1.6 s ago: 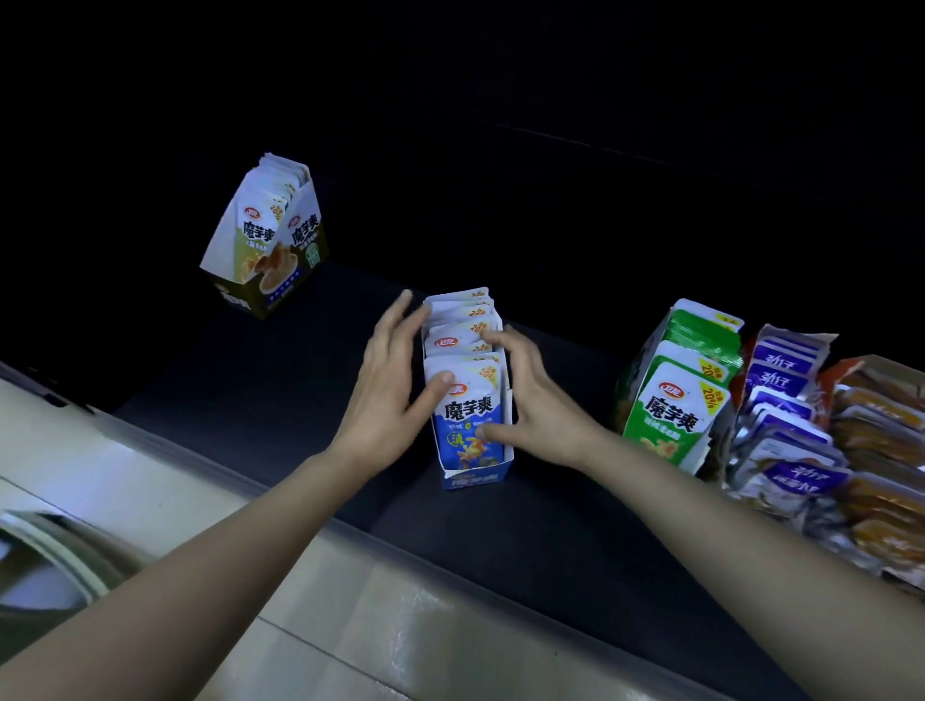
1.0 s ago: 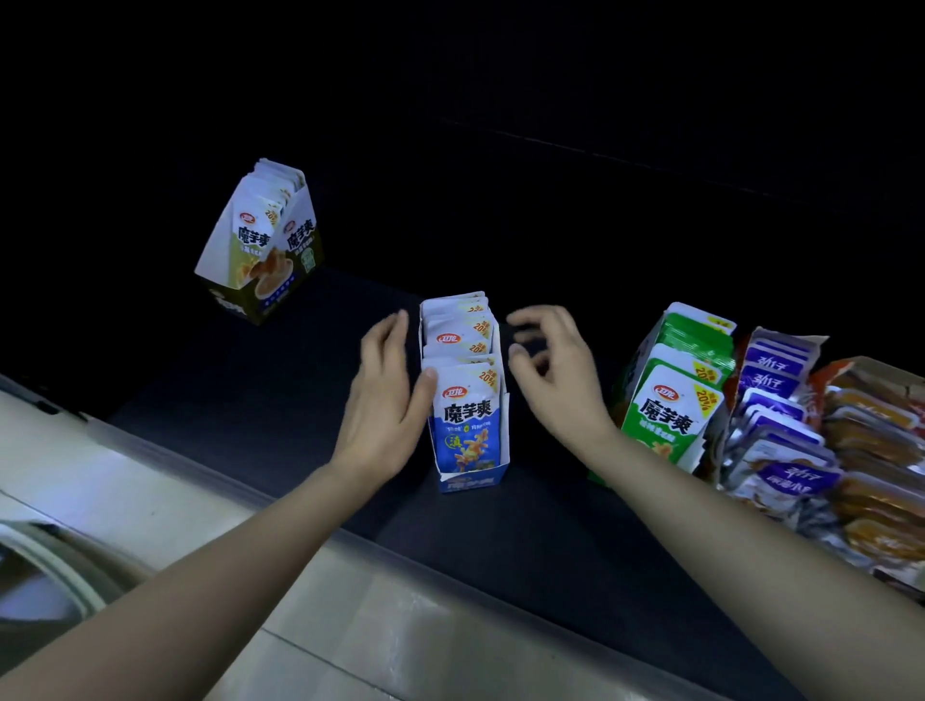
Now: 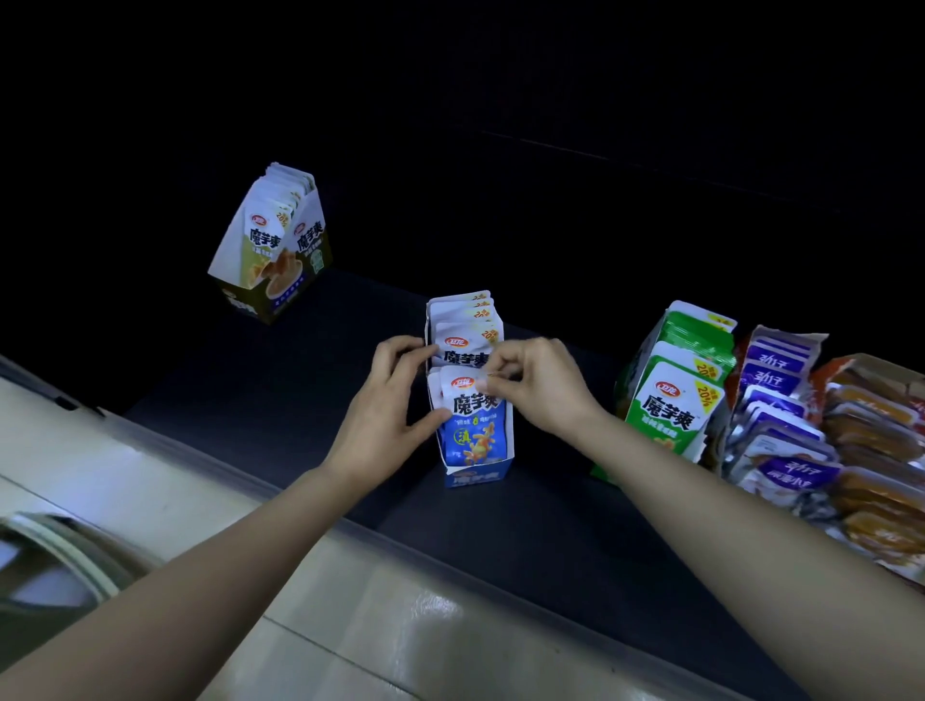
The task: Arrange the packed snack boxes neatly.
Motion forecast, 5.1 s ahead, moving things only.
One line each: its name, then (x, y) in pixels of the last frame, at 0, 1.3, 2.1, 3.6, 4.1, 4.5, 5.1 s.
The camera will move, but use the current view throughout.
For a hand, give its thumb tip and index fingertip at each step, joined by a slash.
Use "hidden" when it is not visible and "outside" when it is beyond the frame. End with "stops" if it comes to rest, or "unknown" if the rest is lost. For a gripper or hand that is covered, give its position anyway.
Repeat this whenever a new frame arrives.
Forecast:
blue snack box: (470, 393) (458, 374) (459, 374) (454, 368) (455, 369) (454, 369) (380, 302)
left hand: (446, 409)/(435, 347) (448, 394)/(418, 318) (441, 368)/(417, 302) (448, 369)/(421, 325) (444, 355)/(421, 305) (437, 339)/(422, 294) (344, 337)/(340, 325)
right hand: (472, 383)/(482, 380) (469, 367)/(475, 307) (443, 327)/(449, 276) (463, 386)/(490, 325) (461, 362)/(487, 300) (458, 373)/(483, 297) (386, 342)/(406, 300)

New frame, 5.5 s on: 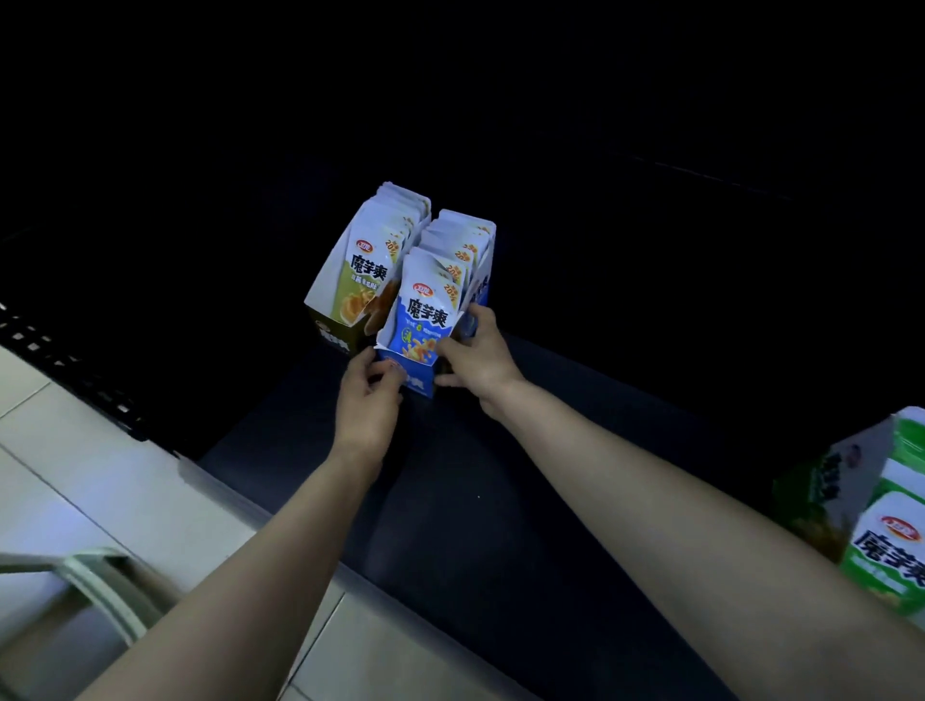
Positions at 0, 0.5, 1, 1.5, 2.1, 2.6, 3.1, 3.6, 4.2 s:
blue snack box: (437, 301) (423, 296) (455, 328) stops
green snack box: (870, 520) (870, 520) (870, 520) (875, 535) (727, 590) (816, 693) outside outside outside
green snack packet: hidden hidden hidden hidden hidden (789, 607) (761, 614) (856, 541) (889, 529)
left hand: (400, 369)/(376, 346) (394, 391)/(387, 356) (659, 464)/(681, 446) (821, 572)/(843, 503) (678, 636)/(665, 564) (768, 643)/(726, 592) (765, 636)/(732, 614) (757, 607)/(710, 553) (823, 531)/(756, 490)
right hand: (433, 342)/(458, 307) (441, 359)/(453, 321) (770, 444)/(744, 410) (894, 612)/outside (762, 641)/(780, 568) (799, 647)/(807, 626) (759, 590)/(779, 574) outside outside

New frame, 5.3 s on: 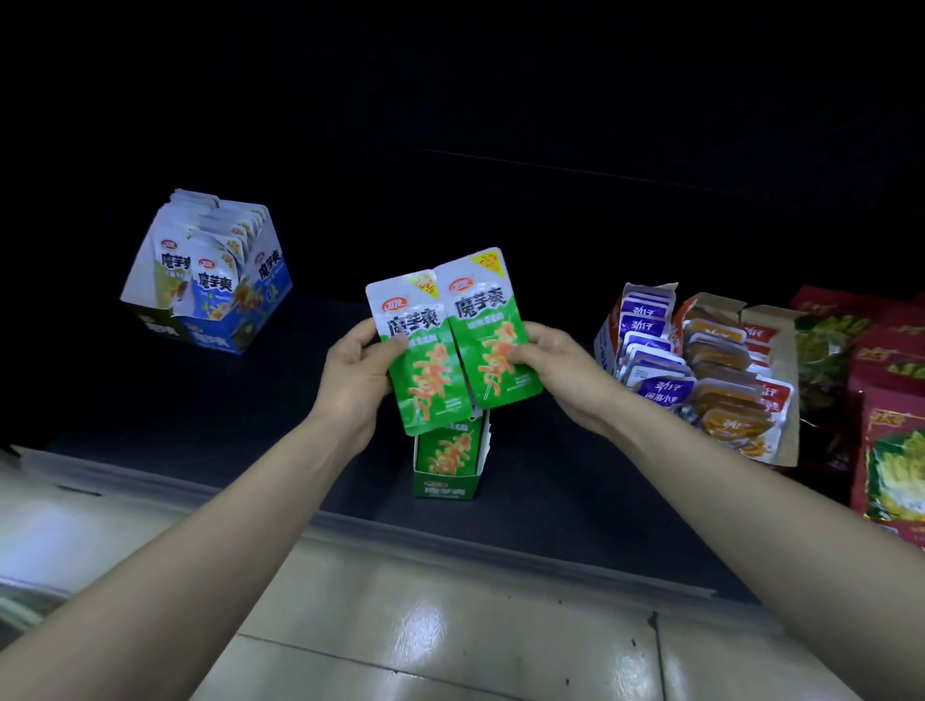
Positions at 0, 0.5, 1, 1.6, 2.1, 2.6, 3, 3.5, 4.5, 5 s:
green snack box: (451, 442) (451, 442) (451, 442) (450, 405) (452, 401) (453, 402) (453, 404) (453, 405) (454, 410) (453, 421)
green snack packet: (419, 353) (447, 376) (448, 399) (454, 432) (454, 431) (454, 438) (452, 445) (451, 442) (452, 440) (451, 433)
green snack packet: (487, 328) (478, 356) hidden hidden hidden hidden hidden hidden hidden hidden
thick stack of green snack packets: (456, 332) (456, 332) (456, 332) (456, 332) (456, 332) (458, 355) (459, 362) (457, 358) (469, 358) (506, 293)
left hand: (408, 338)/(417, 322) (428, 362)/(424, 354) (430, 388)/(429, 370) (447, 392)/(445, 389) (442, 377)/(437, 409) (435, 379)/(434, 405) (432, 383)/(433, 408) (432, 382)/(433, 405) (435, 380)/(435, 406) (449, 402)/(437, 394)
right hand: (501, 354)/(487, 345) (474, 371)/(464, 367) (459, 405)/(458, 362) (478, 396)/(468, 388) (478, 386)/(468, 361) (486, 376)/(481, 373) (476, 378)/(481, 333) (478, 383)/(480, 354) (478, 337)/(486, 337) (564, 253)/(572, 260)

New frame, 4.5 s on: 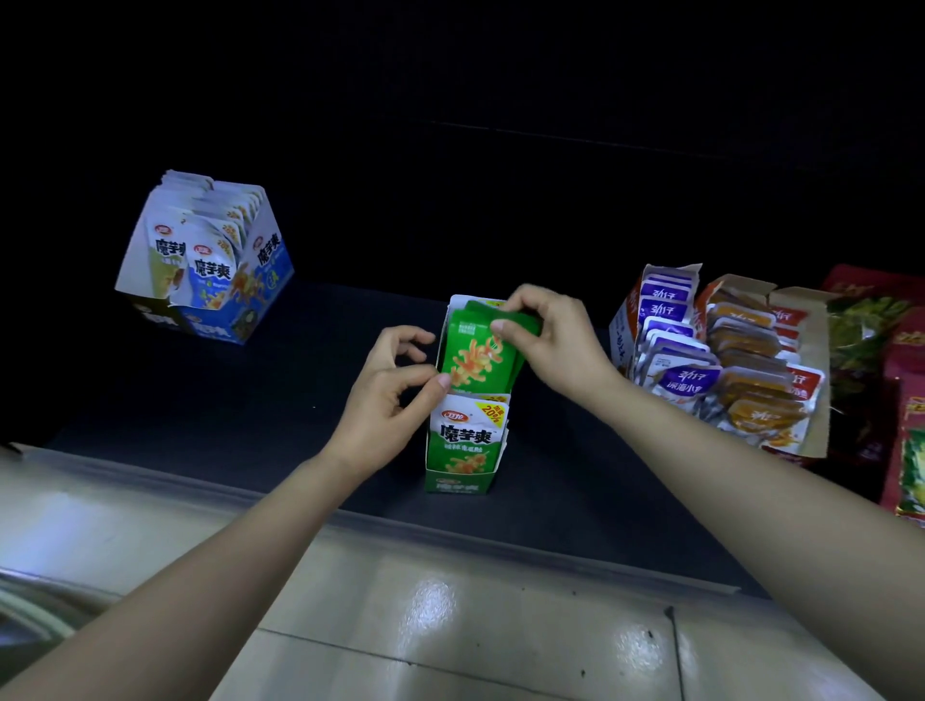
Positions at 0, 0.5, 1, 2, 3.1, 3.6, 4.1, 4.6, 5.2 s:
thick stack of green snack packets: (484, 353) (525, 281) (551, 285) (461, 367) (456, 398) (462, 418) stops
left hand: (446, 374)/(446, 401) (462, 397)/(449, 387) (535, 339)/(521, 367) (478, 383)/(461, 343) (444, 407)/(428, 312) (442, 379)/(438, 378) (453, 403)/(445, 347) (440, 400)/(440, 379) (444, 417)/(452, 387)
right hand: (491, 326)/(499, 327) (585, 234)/(594, 242) (591, 319)/(593, 312) (474, 409)/(492, 362) (480, 409)/(480, 380) (474, 406)/(478, 404) (464, 403)/(478, 352) (473, 376)/(480, 322) (485, 370)/(477, 339)

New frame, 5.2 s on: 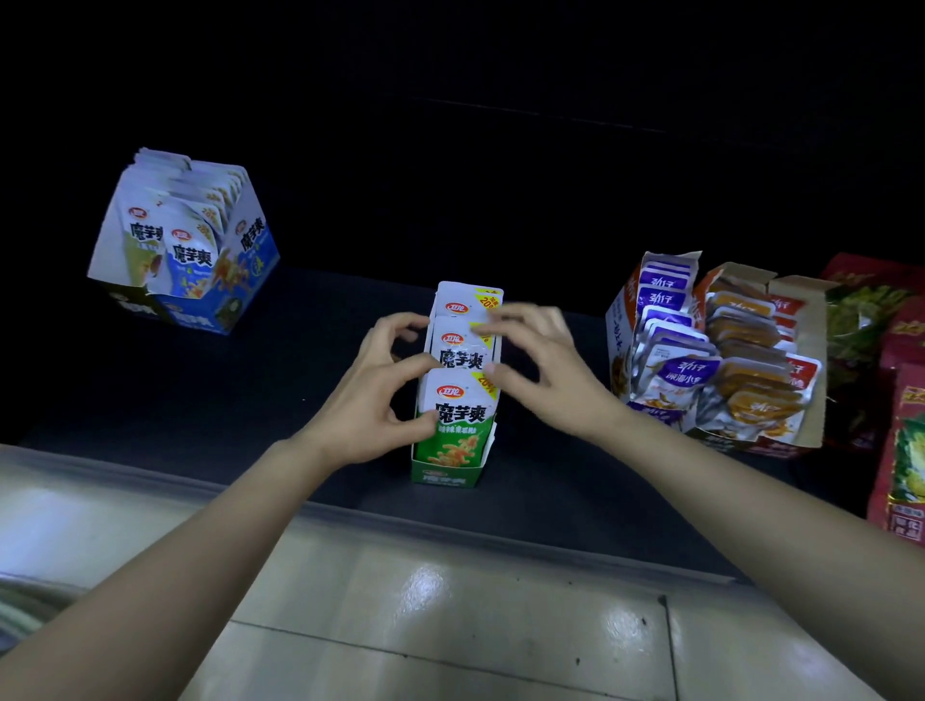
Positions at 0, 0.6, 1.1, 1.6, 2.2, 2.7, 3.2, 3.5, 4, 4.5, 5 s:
green snack box: (457, 393) (459, 392) (458, 401) (454, 410) (453, 417) (457, 418) (452, 425) stops
thick stack of green snack packets: (457, 412) (459, 413) (458, 421) (452, 428) (445, 445) (448, 444) stops
small bunch of green snack packets: (468, 305) (468, 305) (470, 335) (462, 349) (467, 356) (481, 339) (490, 328) (486, 330) (478, 329) (466, 346) (469, 349)
left hand: (440, 412)/(447, 380) (442, 395)/(452, 352) (455, 400)/(446, 372) (452, 398)/(446, 372) (442, 424)/(442, 397) (440, 442)/(443, 395) (438, 443)/(438, 394) (437, 442)/(436, 386) stops
right hand: (482, 363)/(473, 330) (496, 337)/(492, 276) (493, 328)/(481, 317) (480, 348)/(472, 345) (487, 327)/(478, 311) (512, 304)/(505, 272) (527, 278)/(513, 254) (518, 298)/(506, 281) (501, 301)/(491, 291) (480, 320)/(462, 309) (463, 344)/(460, 323)

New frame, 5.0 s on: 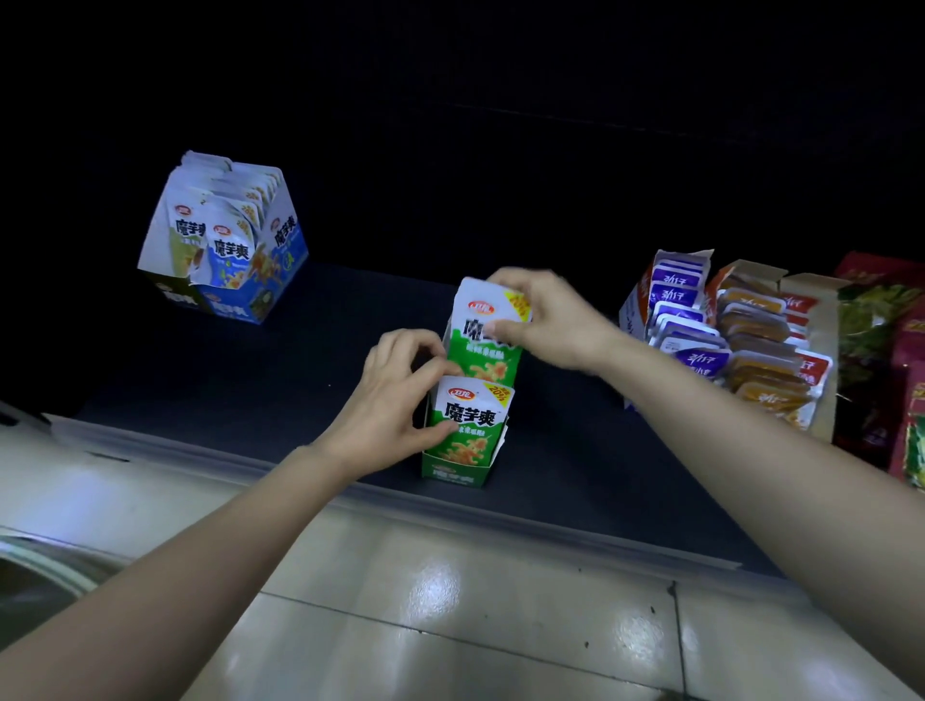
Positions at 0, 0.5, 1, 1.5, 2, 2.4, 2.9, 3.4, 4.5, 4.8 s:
small bunch of green snack packets: (487, 334) (484, 368) (479, 380) (480, 376) (477, 379) (475, 380) (481, 380) (478, 384) (468, 374) (481, 379)
left hand: (455, 421)/(453, 369) (473, 426)/(463, 384) (473, 419)/(475, 360) (467, 418)/(464, 386) (463, 420)/(463, 397) (463, 424)/(461, 397) (462, 420)/(461, 397) (462, 426)/(458, 401) (464, 415)/(470, 388) (461, 415)/(471, 388)
right hand: (482, 330)/(479, 311) (477, 414)/(468, 331) (483, 404)/(472, 371) (496, 372)/(488, 339) (485, 377)/(483, 353) (490, 379)/(492, 379) (503, 366)/(497, 364) (496, 363)/(493, 366) (493, 325)/(473, 316) (487, 360)/(480, 357)

